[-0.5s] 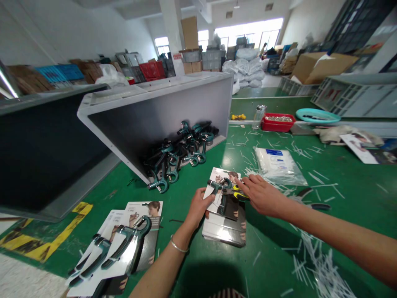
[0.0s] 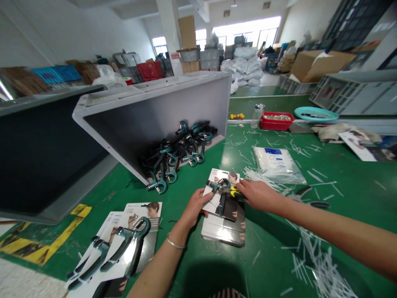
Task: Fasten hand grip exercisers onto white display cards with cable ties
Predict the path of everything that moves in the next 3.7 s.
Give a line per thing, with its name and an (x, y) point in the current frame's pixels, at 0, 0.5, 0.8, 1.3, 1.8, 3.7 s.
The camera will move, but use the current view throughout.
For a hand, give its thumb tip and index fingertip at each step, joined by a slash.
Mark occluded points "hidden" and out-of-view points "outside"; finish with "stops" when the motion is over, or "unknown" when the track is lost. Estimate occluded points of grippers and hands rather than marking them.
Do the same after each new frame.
yellow-handled cutting pliers: (234, 191) (229, 219) (225, 220) (229, 250) (266, 233) (266, 233)
display card with attached grip exerciser: (221, 195) (200, 179) (199, 174) (194, 191) (129, 233) (132, 237)
white printed display card: (225, 228) (225, 228) (225, 228) (225, 228) (225, 228) (204, 206)
left hand: (213, 194)/(211, 192) (198, 190)/(194, 188) (201, 195)/(194, 190) (188, 204)/(182, 197) (164, 213)/(161, 203) (199, 204)/(200, 201)
right hand: (245, 196)/(238, 189) (225, 229)/(221, 213) (220, 229)/(220, 208) (224, 251)/(219, 245) (254, 189)/(251, 190) (217, 205)/(214, 200)

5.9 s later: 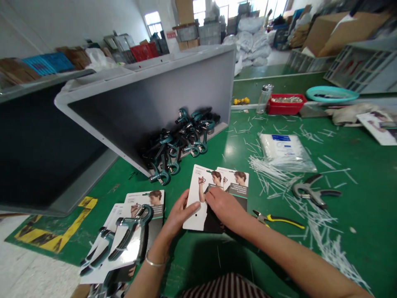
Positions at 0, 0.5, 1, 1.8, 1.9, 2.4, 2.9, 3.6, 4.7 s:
white printed display card: (205, 199) (212, 196) (218, 189) (220, 206) (221, 207) (226, 191) (237, 209) (226, 215) (227, 203)
white cable tie: hidden hidden (264, 176) (240, 186) (238, 190) (236, 162) (232, 179) (223, 188) hidden
left hand: (198, 200)/(197, 189) (208, 198)/(207, 185) (199, 193)/(199, 187) (212, 187)/(215, 187) (213, 188)/(216, 187) (215, 176)/(216, 180) (213, 208)/(218, 210) (214, 200)/(219, 199) (184, 197)/(186, 197)
right hand: (208, 198)/(206, 201) (258, 182)/(258, 183) (263, 176)/(265, 179) (229, 185)/(228, 184) (227, 187)/(225, 186) (224, 172)/(225, 173) (227, 184)/(229, 186) (221, 191)/(218, 190) (225, 193)/(222, 194)

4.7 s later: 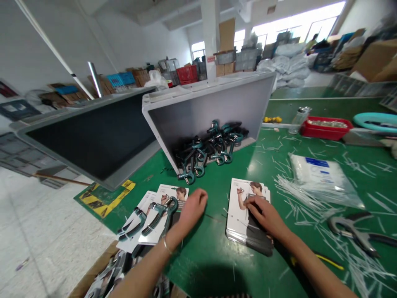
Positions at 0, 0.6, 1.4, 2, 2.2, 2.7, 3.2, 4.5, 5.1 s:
white printed display card: (249, 215) (250, 211) (250, 213) (246, 212) (247, 212) (245, 211) (245, 212) hidden (246, 208)
teal and black grip exerciser: (186, 173) (219, 182) (248, 207) (245, 207) (246, 207) (247, 208) (247, 209) hidden (244, 200)
left hand: (209, 198)/(210, 199) (215, 171)/(215, 177) (241, 202)/(245, 195) (246, 196)/(248, 197) (246, 198)/(247, 199) (247, 198)/(248, 199) (248, 201)/(249, 202) unknown
right hand: (249, 205)/(245, 205) (258, 196)/(259, 187) (261, 211)/(260, 208) (249, 209)/(247, 209) (251, 202)/(250, 204) (249, 207)/(249, 210) (249, 203)/(248, 207) unknown

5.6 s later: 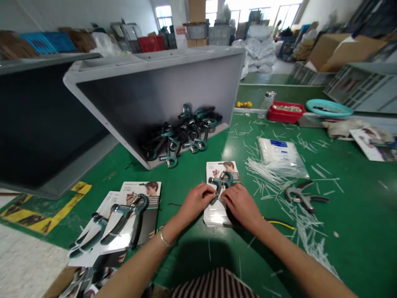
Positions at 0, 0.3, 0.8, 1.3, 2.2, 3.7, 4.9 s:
yellow-handled cutting pliers: (271, 222) (271, 222) (271, 222) (271, 222) (271, 222) (243, 190) (233, 205)
white printed display card: (222, 193) (222, 192) (223, 193) (223, 193) (224, 191) hidden (202, 165)
teal and black grip exerciser: (222, 185) (223, 185) (223, 185) (223, 185) (226, 182) hidden (208, 168)
left hand: (215, 195)/(217, 195) (218, 196)/(220, 196) (217, 195)/(219, 197) (218, 197)/(218, 202) (222, 197)/(222, 189) unknown
right hand: (222, 197)/(222, 199) (223, 196)/(225, 200) (221, 197)/(222, 199) (222, 201)/(223, 203) (232, 197)/(230, 200) (250, 195)/(242, 175) (228, 210)/(226, 202)

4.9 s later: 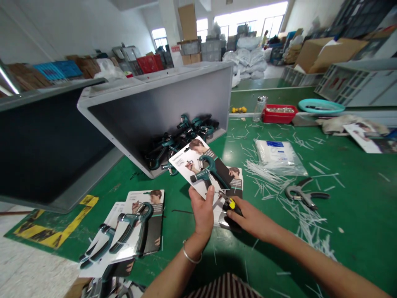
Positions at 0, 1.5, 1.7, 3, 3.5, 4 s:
yellow-handled cutting pliers: (234, 206) (257, 233) stops
white printed display card: (200, 170) hidden hidden hidden (150, 220) (150, 220)
teal and black grip exerciser: (207, 172) hidden hidden hidden (151, 223) (151, 223)
white printed display card: (231, 189) hidden hidden hidden (210, 191) (212, 190)
white cable tie: hidden hidden hidden hidden (235, 177) (228, 183)

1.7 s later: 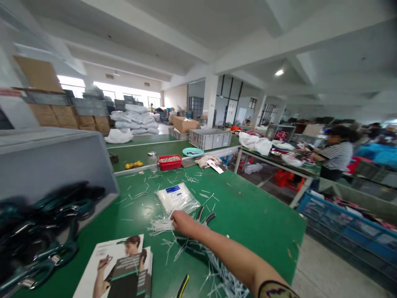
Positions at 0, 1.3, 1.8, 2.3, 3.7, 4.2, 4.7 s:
white cable tie: hidden hidden (119, 271) (110, 290) outside hidden hidden

